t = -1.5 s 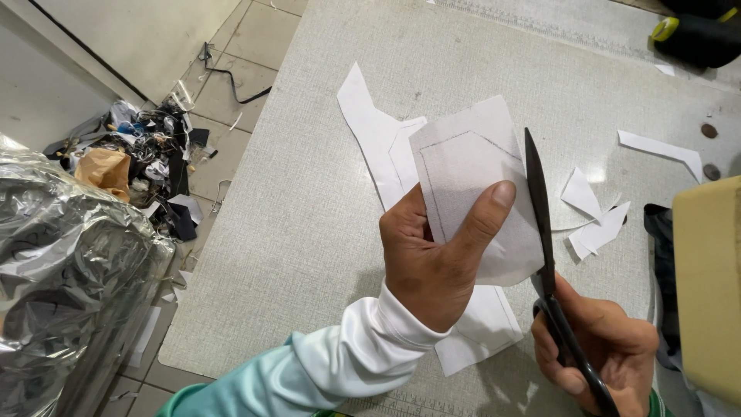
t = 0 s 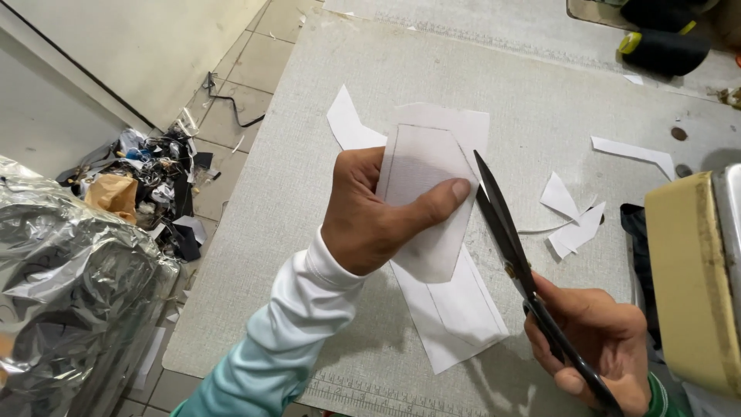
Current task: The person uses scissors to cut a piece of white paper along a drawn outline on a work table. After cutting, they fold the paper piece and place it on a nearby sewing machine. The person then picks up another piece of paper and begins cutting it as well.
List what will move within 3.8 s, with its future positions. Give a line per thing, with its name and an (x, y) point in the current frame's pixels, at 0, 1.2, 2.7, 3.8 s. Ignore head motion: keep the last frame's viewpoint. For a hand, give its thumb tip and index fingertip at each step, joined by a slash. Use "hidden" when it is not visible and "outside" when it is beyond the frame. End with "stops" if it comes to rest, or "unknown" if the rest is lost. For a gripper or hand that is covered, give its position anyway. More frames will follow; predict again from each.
black tailor's scissors: (521, 276) (515, 272) (510, 261) (507, 260)
left hand: (466, 188)/(456, 186) (470, 201)/(466, 197) (464, 192)/(454, 191) (472, 205)/(437, 214)
right hand: (560, 378)/(535, 274) (552, 380)/(533, 275) (535, 365)/(531, 272) (526, 361)/(530, 271)

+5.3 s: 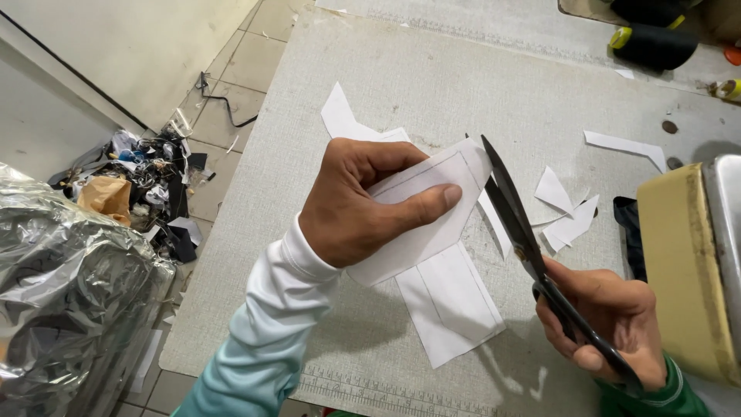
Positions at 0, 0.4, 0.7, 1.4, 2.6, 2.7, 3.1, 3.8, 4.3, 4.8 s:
black tailor's scissors: (527, 250) (519, 262) (517, 261) (515, 262) (517, 264) (516, 264) (512, 261) (511, 256) (512, 256) (540, 216)
left hand: (456, 193)/(455, 186) (458, 194)/(454, 189) (462, 198)/(459, 192) (462, 203)/(461, 207) (462, 201)/(465, 200) (459, 199)/(461, 195) (457, 197)/(461, 196) (453, 190)/(450, 197) (449, 189)/(440, 204) (424, 172)/(413, 190)
right hand: (579, 357)/(547, 259) (570, 369)/(536, 266) (567, 370)/(533, 267) (566, 373)/(534, 270) (558, 370)/(536, 271) (555, 371)/(535, 272) (550, 368)/(532, 269) (546, 359)/(532, 265) (542, 357)/(535, 265) (549, 314)/(560, 229)

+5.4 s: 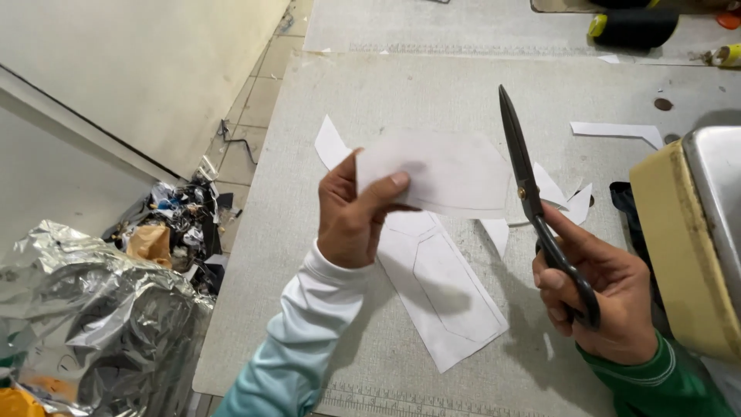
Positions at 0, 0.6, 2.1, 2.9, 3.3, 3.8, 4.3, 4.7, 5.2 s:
black tailor's scissors: (529, 192) (614, 167) (503, 245) (498, 246) stops
white paper pattern piece: (434, 171) (522, 245) (356, 134) (358, 140) (358, 140) (366, 142) (365, 140) stops
left hand: (404, 178)/(402, 155) (486, 263)/(479, 237) (381, 176)/(325, 100) (393, 189)/(333, 93) stops
right hand: (546, 276)/(548, 204) (575, 258)/(624, 188) (551, 340)/(522, 252) (538, 341)/(522, 253) (539, 342)/(522, 252) (548, 350)/(517, 257) stops

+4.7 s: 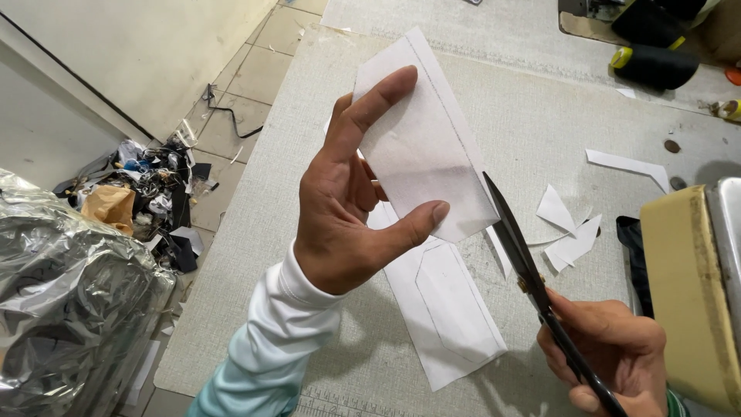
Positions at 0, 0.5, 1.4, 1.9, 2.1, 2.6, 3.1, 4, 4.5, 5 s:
black tailor's scissors: (531, 283) (530, 282) (529, 281) (530, 279) (529, 278) (529, 278) (527, 277) (520, 277) stops
left hand: (448, 209)/(399, 82) (446, 209)/(396, 81) (447, 210)/(397, 83) (449, 208)/(397, 83) (448, 207)/(397, 82) (446, 209)/(395, 83) (444, 206)/(393, 81) (431, 186)/(393, 87) (440, 187)/(405, 90) (443, 189)/(408, 100)
right hand: (573, 392)/(551, 291) (572, 392)/(552, 287) (572, 394)/(549, 291) (561, 390)/(552, 290) (554, 382)/(552, 287) (559, 385)/(554, 287) (553, 381)/(553, 289) (545, 380)/(544, 289) (542, 377)/(544, 287) (539, 378)/(541, 287)

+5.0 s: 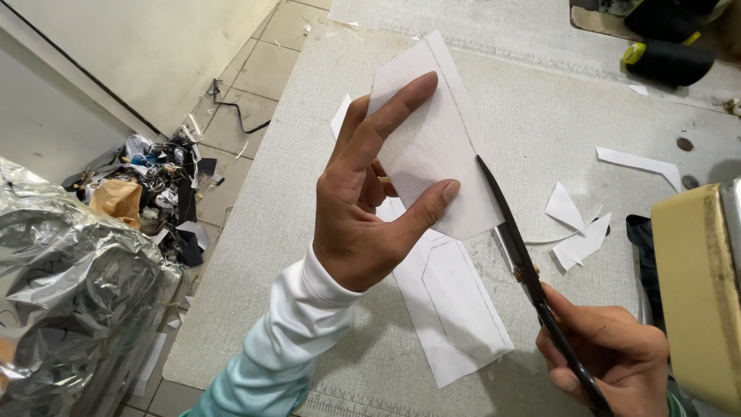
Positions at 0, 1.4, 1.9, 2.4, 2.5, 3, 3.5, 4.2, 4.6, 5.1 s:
black tailor's scissors: (526, 272) (529, 275) (529, 273) (529, 271) (529, 270) (523, 271) (526, 274) (529, 273) (533, 277) (537, 283)
white paper pattern piece: (433, 140) (455, 159) (461, 165) (467, 171) (467, 170) (459, 183) (463, 191) (466, 194) (472, 200) (480, 211)
left hand: (455, 184)/(422, 93) (474, 203)/(449, 103) (480, 209)/(456, 108) (482, 214)/(462, 117) (483, 213)/(464, 114) (455, 181)/(433, 123) (461, 188)/(440, 120) (466, 192)/(446, 123) (472, 201)/(455, 131) (481, 212)/(466, 141)

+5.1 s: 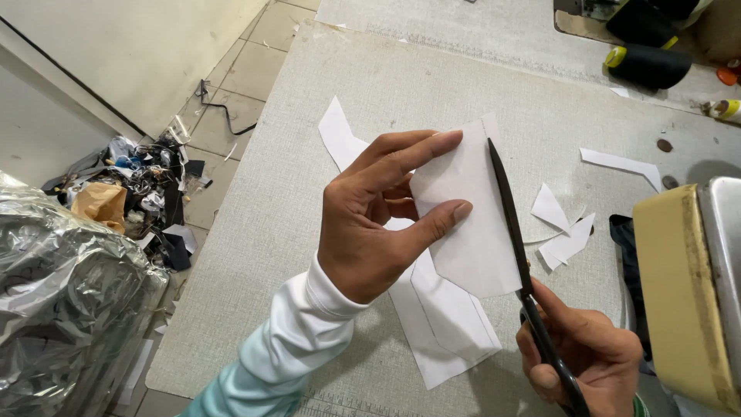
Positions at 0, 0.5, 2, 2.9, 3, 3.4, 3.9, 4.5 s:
black tailor's scissors: (524, 280) (523, 281) (556, 222) (542, 225) stops
white paper pattern piece: (467, 210) (468, 214) (460, 173) (557, 253) (574, 259) (563, 265) (565, 287) (568, 297)
left hand: (468, 211)/(452, 140) (470, 212)/(455, 142) (442, 187)/(378, 94) (525, 260)/(549, 274) (529, 267)/(553, 284) (536, 290)/(535, 231) (544, 280)/(547, 269) (551, 295)/(552, 283)
right hand: (532, 371)/(537, 282) (532, 372)/(534, 281) (544, 293)/(575, 231) (548, 323)/(624, 237) (560, 310)/(583, 276) (566, 302)/(572, 296) (577, 299)/(584, 277) (590, 298)/(598, 279)

